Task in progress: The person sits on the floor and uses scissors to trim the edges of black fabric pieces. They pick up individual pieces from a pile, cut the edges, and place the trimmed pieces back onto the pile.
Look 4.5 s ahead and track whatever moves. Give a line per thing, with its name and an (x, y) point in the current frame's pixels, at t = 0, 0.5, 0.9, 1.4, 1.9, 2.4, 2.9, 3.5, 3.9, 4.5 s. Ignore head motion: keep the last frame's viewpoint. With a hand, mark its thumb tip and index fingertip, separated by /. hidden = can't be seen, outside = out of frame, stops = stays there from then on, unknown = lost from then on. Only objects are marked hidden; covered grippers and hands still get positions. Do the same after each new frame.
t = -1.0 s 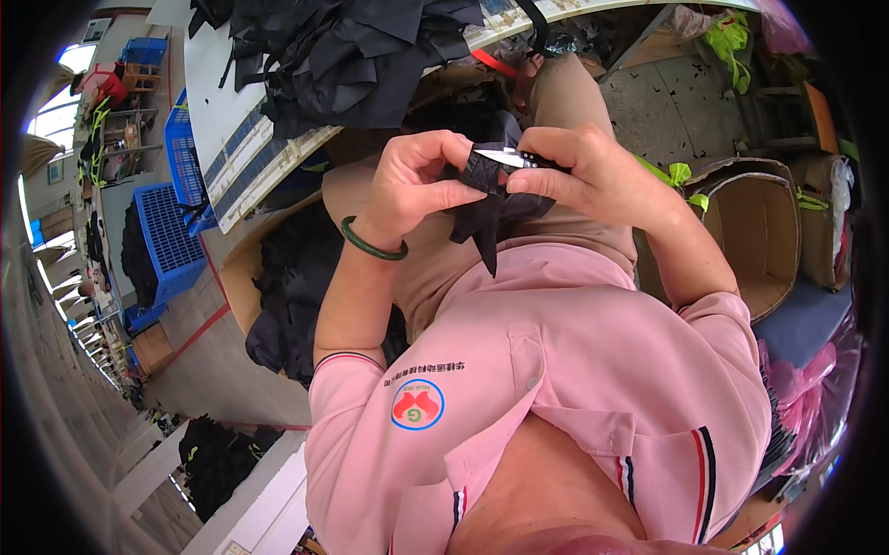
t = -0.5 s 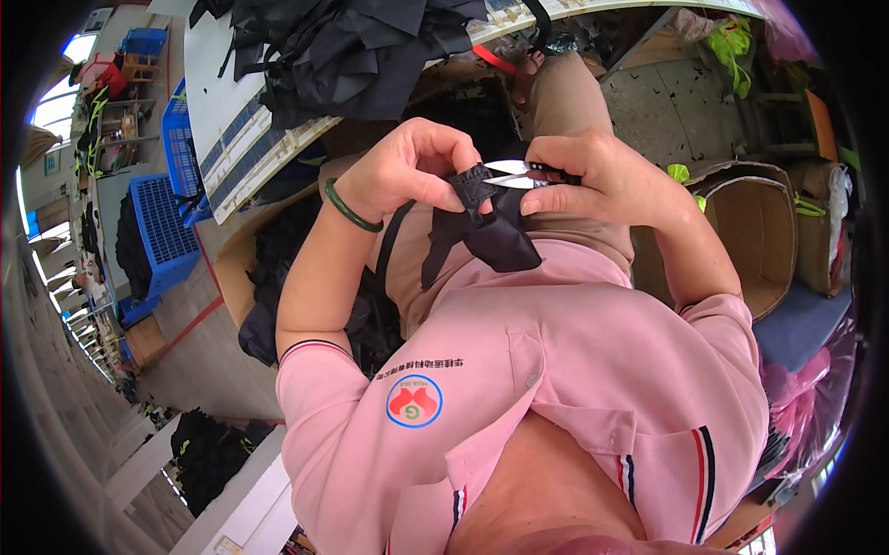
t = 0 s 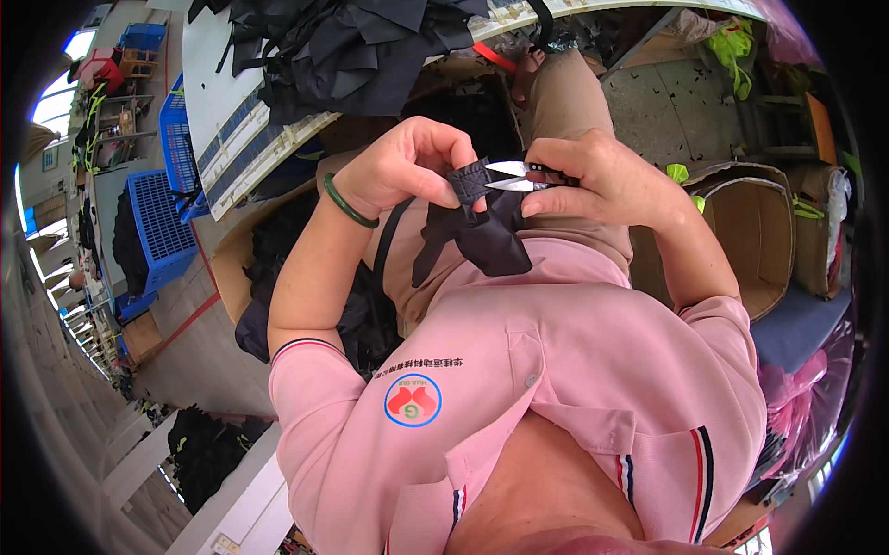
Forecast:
black-handled thread snips: (528, 176) (519, 191) (516, 201) (539, 141) (519, 148) (519, 150) (546, 132) (522, 120) (528, 151) (524, 117)
black fabric piece with strap: (479, 225) (478, 244) (476, 249) (498, 195) (484, 168) (489, 170) (408, 188) hidden hidden hidden
black fabric piece with strap: hidden hidden hidden hidden hidden hidden hidden hidden outside (285, 70)
left hand: (450, 201)/(466, 187) (454, 216)/(474, 205) (463, 225)/(484, 215) (484, 175)/(490, 163) (485, 151)/(484, 132) (491, 157)/(490, 136) (351, 225)/(348, 216) (333, 230)/(326, 231) outside (198, 106)/(237, 56)
right hand: (529, 214)/(547, 184) (523, 223)/(544, 190) (524, 231)/(536, 194) (529, 178)/(552, 155) (509, 180)/(542, 154) (511, 180)/(545, 154) (536, 158)/(567, 141) (513, 141)/(530, 117) (521, 170)/(533, 145) (490, 120)/(493, 112)

